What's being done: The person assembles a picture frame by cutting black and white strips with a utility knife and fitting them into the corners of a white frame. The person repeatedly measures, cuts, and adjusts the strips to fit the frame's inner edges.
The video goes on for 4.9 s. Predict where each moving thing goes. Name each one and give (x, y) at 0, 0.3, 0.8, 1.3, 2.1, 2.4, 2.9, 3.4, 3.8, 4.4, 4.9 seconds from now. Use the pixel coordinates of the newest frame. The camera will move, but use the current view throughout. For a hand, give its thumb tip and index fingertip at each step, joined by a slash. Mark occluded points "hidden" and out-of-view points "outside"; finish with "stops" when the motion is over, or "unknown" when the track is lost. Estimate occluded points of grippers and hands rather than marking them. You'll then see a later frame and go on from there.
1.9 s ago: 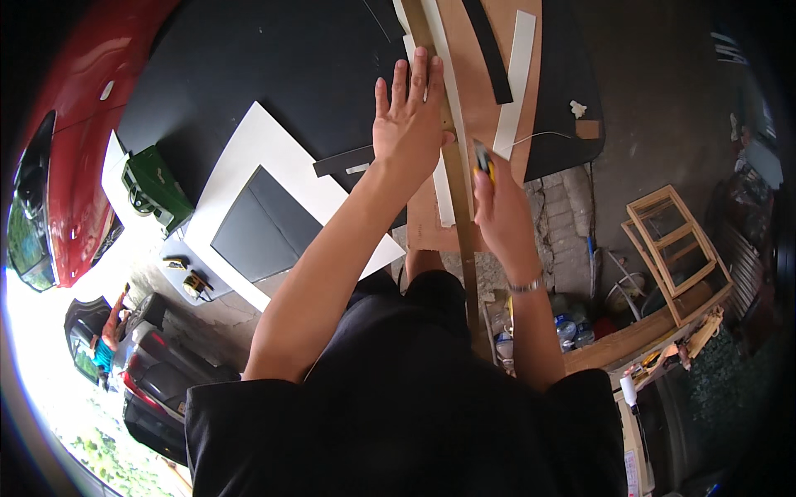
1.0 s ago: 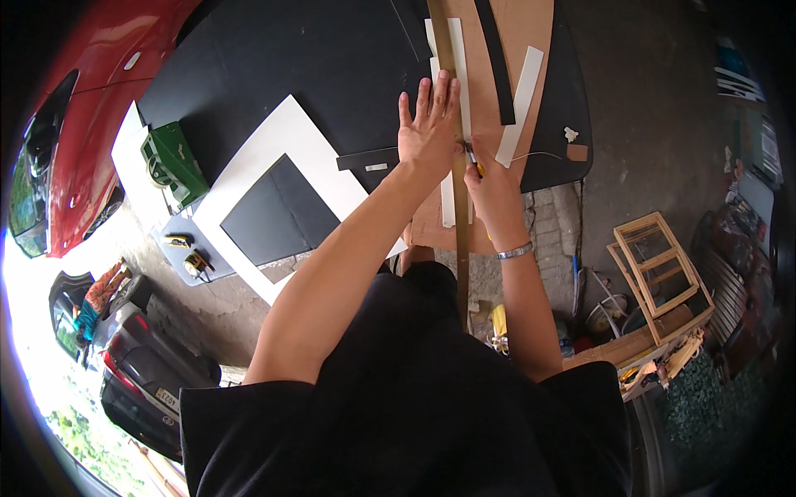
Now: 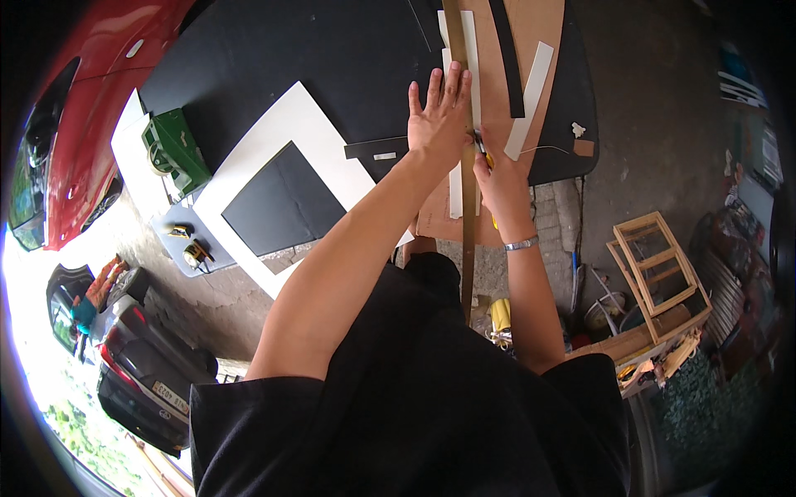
yellow utility knife: (486, 158) (488, 175) (489, 247) (537, 222) (507, 139) (507, 147) (507, 147) (507, 147) (507, 147) (507, 147) hidden
black mat strip with white back and tape tabs: (394, 147) (394, 147) (394, 147) (410, 145) (200, 350) (206, 353) (215, 300) (244, 234) (249, 207) (271, 200) (254, 206)
white picture frame mat: (291, 201) (291, 201) (291, 201) (291, 201) (291, 201) (291, 201) (291, 201) (293, 209) (285, 214) (278, 215) (287, 212)
long brass-colored ruler: (468, 168) (468, 168) (482, 97) (488, 50) (459, 44) stops
right hand: (479, 156)/(482, 131) (482, 174)/(486, 147) (463, 256)/(492, 243) (515, 220)/(535, 212) (465, 161)/(475, 131) (448, 152)/(454, 139) (379, 140)/(394, 116) (335, 159)/(353, 119) (334, 141)/(343, 145) (340, 140)/(342, 140) (308, 116)/(314, 115)

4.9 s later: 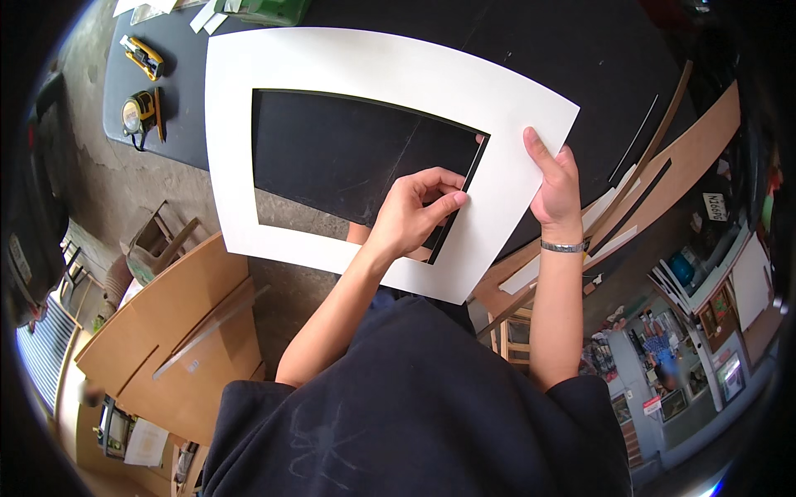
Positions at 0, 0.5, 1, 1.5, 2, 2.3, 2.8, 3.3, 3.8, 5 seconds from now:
right hand: (530, 130)/(507, 116) (533, 118)/(504, 106) (534, 117)/(503, 107) (535, 116)/(503, 104) (539, 115)/(502, 102) (536, 115)/(501, 101) (536, 114)/(499, 103) (523, 120)/(495, 111) stops

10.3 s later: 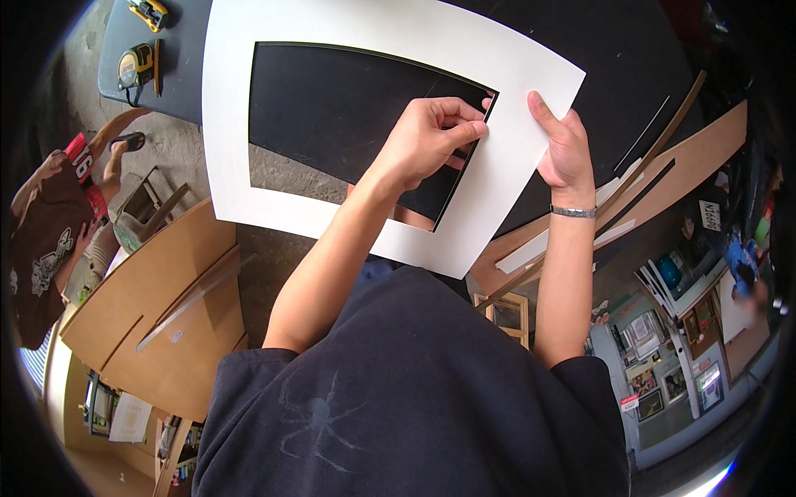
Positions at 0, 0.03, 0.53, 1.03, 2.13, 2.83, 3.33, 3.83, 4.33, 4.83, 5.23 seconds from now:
black mat strip with white back and tape tabs: (466, 163) (466, 163) (467, 163) (467, 164) (467, 168) (467, 162) (466, 162) (465, 162) (465, 161) (477, 162) (489, 158)
right hand: (535, 91)/(509, 80) (535, 91)/(509, 80) (535, 92)/(508, 82) (535, 92)/(508, 82) (535, 95)/(510, 85) (535, 90)/(509, 80) (534, 90)/(509, 80) (533, 91)/(508, 81) (510, 137)/(501, 127) (526, 149)/(519, 130) (530, 144)/(525, 124)

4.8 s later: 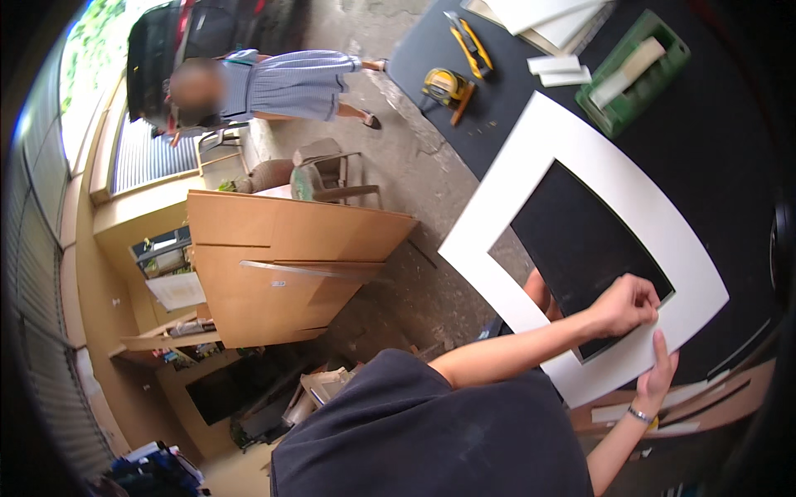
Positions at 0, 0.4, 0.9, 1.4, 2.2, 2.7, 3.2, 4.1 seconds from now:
black mat strip with white back and tape tabs: (628, 329) (637, 331) (633, 333) (647, 311) (642, 301) (644, 300) (642, 300) (640, 313)
left hand: (653, 318)/(653, 315) (660, 314)/(659, 311) (659, 313)/(658, 311) (667, 286)/(664, 281) (622, 346)/(617, 344) (623, 344)/(617, 342) (621, 346)/(613, 344) (613, 355)/(601, 354)
right hand: (659, 336)/(663, 318) (664, 333)/(669, 315) (664, 332)/(669, 314) (620, 372)/(621, 356) (618, 369)/(615, 358) (620, 368)/(616, 357) (632, 358)/(628, 349) (625, 357)/(626, 343)

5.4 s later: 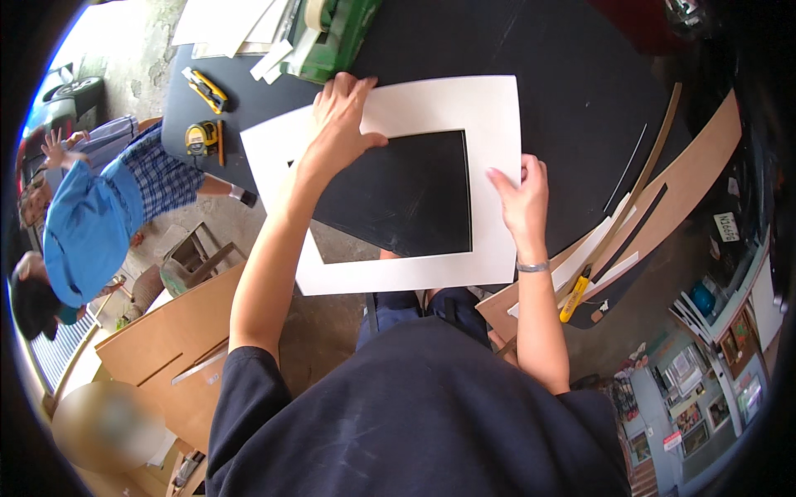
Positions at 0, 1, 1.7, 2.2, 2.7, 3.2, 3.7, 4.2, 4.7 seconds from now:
black mat strip with white back and tape tabs: (469, 190) (430, 266) (439, 224) (439, 224) (439, 224) (439, 224) (439, 224) hidden hidden
white picture frame mat: (388, 196) (411, 189) (419, 155) stops
green tape dispenser: (333, 32) (333, 32) (330, 8) (323, 13) (316, 17) (310, 22) stops
left hand: (375, 131)/(371, 85) (435, 308)/(442, 294) (354, 21)/(296, 17) (481, 240)/(489, 219) (480, 234)/(491, 222) (483, 233)/(490, 217) (485, 233)/(499, 209) (486, 228)/(511, 204) (493, 210)/(515, 195)
right hand: (491, 168)/(515, 162) (554, 225)/(555, 199) (550, 190)/(555, 175) (521, 213)/(505, 206) (520, 206)/(507, 199) (528, 214)/(503, 205) (525, 222)/(518, 208) (510, 238)/(504, 221) (507, 240)/(501, 220)

